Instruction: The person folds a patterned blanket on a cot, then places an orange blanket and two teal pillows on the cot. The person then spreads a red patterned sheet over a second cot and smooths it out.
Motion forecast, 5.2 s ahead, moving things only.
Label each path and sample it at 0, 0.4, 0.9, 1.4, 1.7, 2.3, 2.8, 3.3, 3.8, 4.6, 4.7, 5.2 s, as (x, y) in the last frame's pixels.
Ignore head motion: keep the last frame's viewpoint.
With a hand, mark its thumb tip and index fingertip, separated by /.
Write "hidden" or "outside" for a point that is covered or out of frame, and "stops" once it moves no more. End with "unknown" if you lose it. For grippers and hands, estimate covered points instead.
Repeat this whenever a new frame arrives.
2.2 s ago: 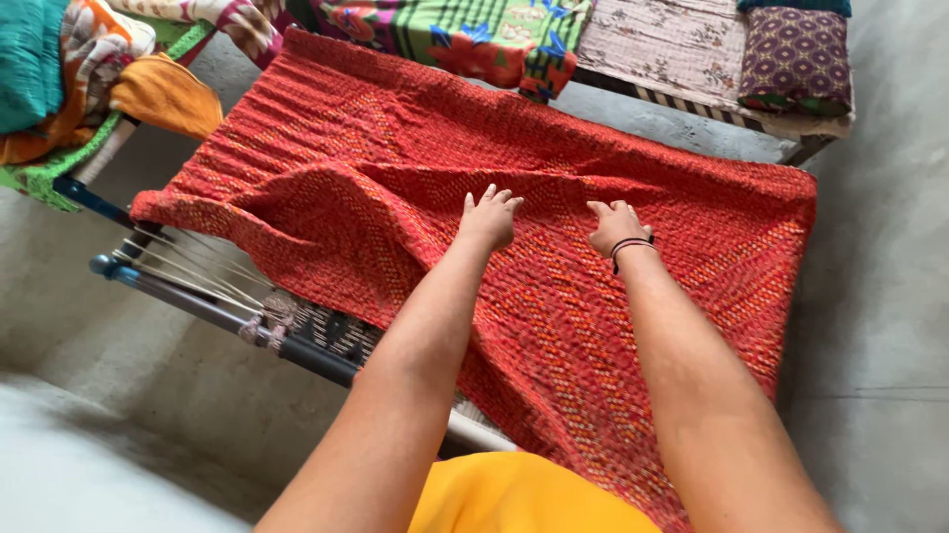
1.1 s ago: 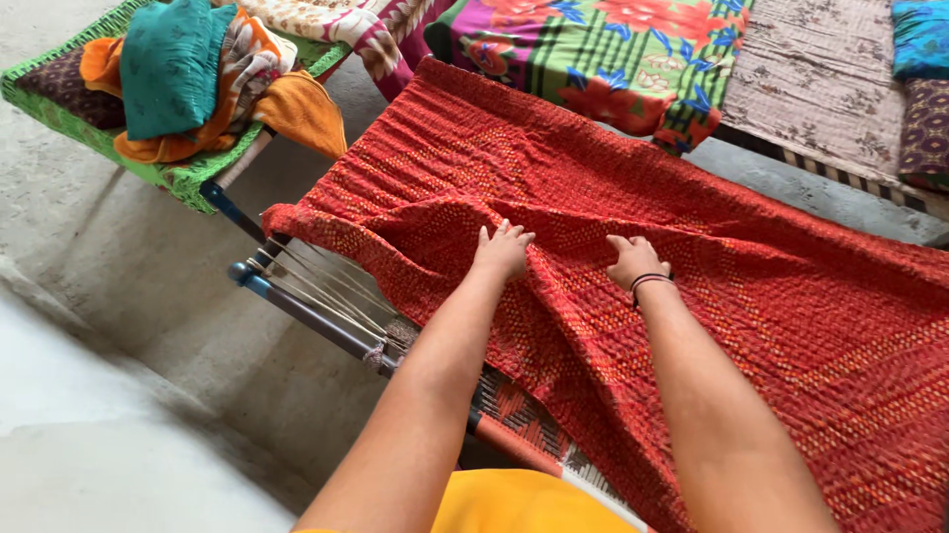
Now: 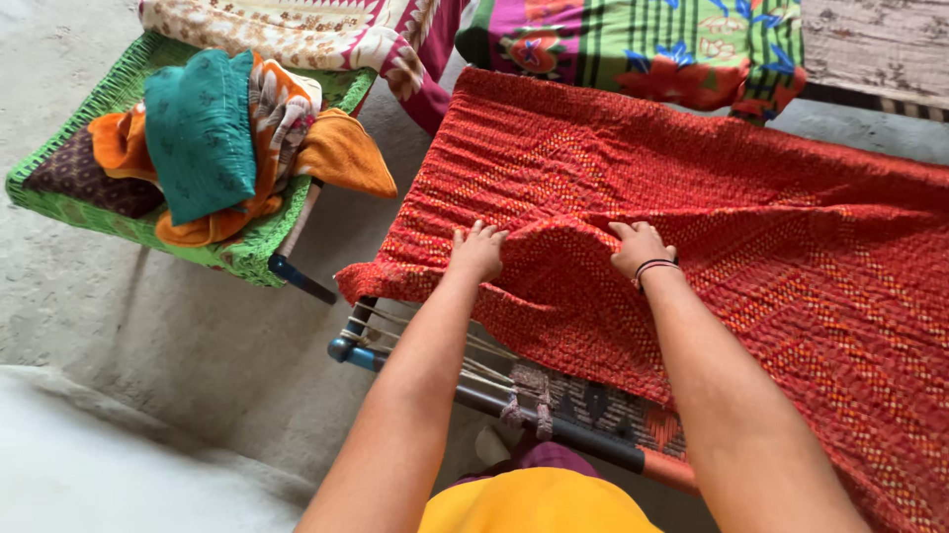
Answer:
red patterned quilted sheet: (719, 274) (719, 274) (719, 274) (719, 274) (719, 274) (719, 274) (554, 234) (551, 244) (554, 253) (543, 233) (544, 234) (558, 241)
left hand: (490, 256)/(502, 228) (442, 232)/(456, 207) (399, 183)/(418, 166) (389, 183)/(410, 166) (403, 222)/(421, 211) (436, 260)/(451, 252) (467, 237)/(472, 236) (469, 236)/(469, 242) (445, 273)/(443, 278) (417, 262)/(424, 260) (409, 262)/(415, 263) (421, 316)/(430, 306)
right hand: (615, 257)/(611, 224) (575, 235)/(578, 203) (482, 226)/(493, 199) (473, 223)/(486, 200) (468, 252)/(478, 233) (487, 290)/(495, 280) (516, 267)/(516, 257) (520, 264)/(515, 259) (495, 284)/(495, 286) (459, 277)/(456, 269) (454, 278)/(452, 272) (472, 325)/(472, 314)

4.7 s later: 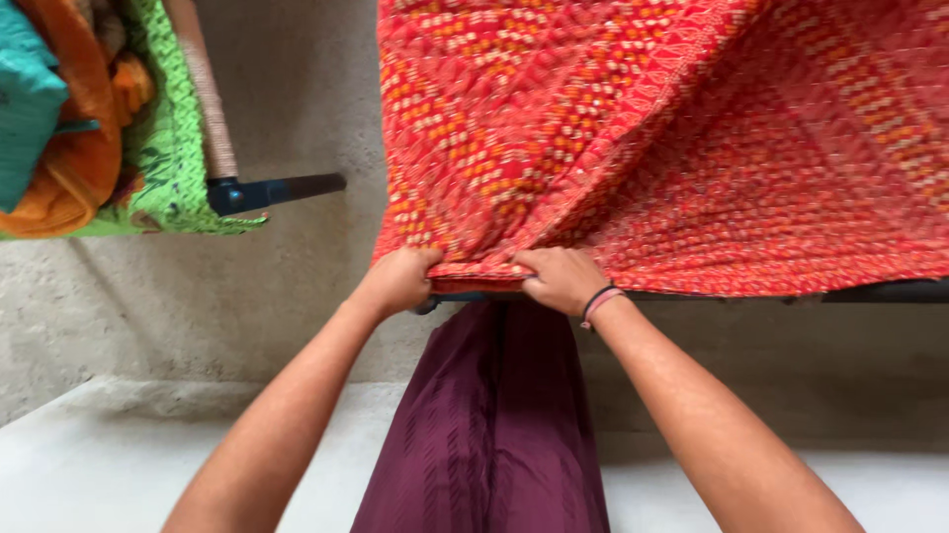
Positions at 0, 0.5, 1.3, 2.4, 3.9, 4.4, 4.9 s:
red patterned quilted sheet: (719, 111) (764, 117) (828, 130) (884, 25) (775, 91) (675, 156) (675, 156)
left hand: (425, 278)/(435, 270) (488, 368)/(497, 339) (615, 365)/(603, 347) outside (881, 340)/(903, 299) (764, 236)/(783, 207) (562, 67)/(542, 32)
right hand: (530, 284)/(517, 268) (591, 353)/(584, 332) (682, 369)/(674, 359) outside outside (818, 258)/(814, 227) (649, 130)/(681, 80)

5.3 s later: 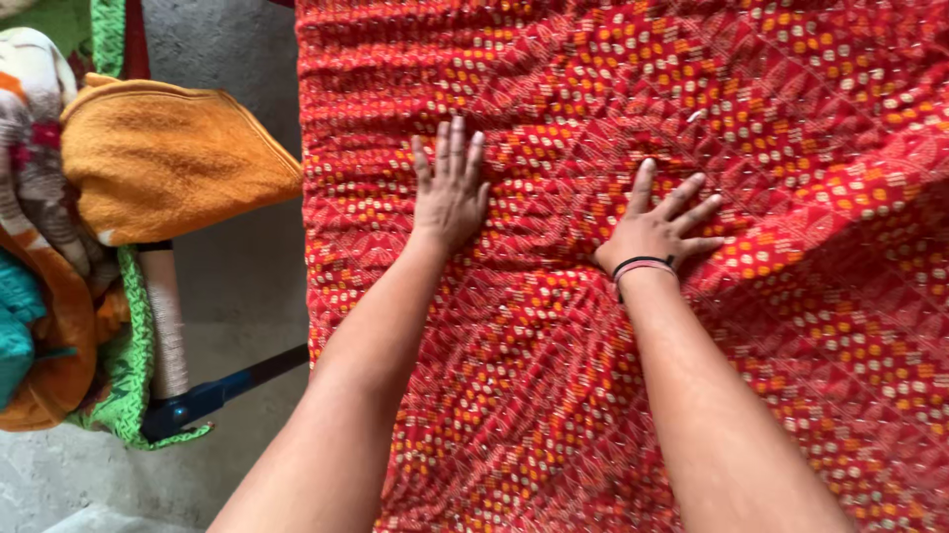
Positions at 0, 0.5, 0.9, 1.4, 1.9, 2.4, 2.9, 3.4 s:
red patterned quilted sheet: (749, 222) (749, 222) (749, 222) (749, 222) (749, 222) (749, 222) (749, 222) outside
left hand: (487, 178)/(471, 130) (484, 183)/(476, 136) (482, 186)/(477, 137) (470, 180)/(463, 132) (483, 160)/(477, 110) (618, 108)/(613, 50) (643, 125)/(677, 64) (477, 151)/(510, 135)
right hand: (604, 245)/(656, 155) (609, 233)/(657, 140) (601, 246)/(657, 157) (594, 228)/(631, 143) (613, 210)/(644, 123) (770, 96)/(822, 34) (682, 132)/(726, 108) (558, 275)/(590, 256)

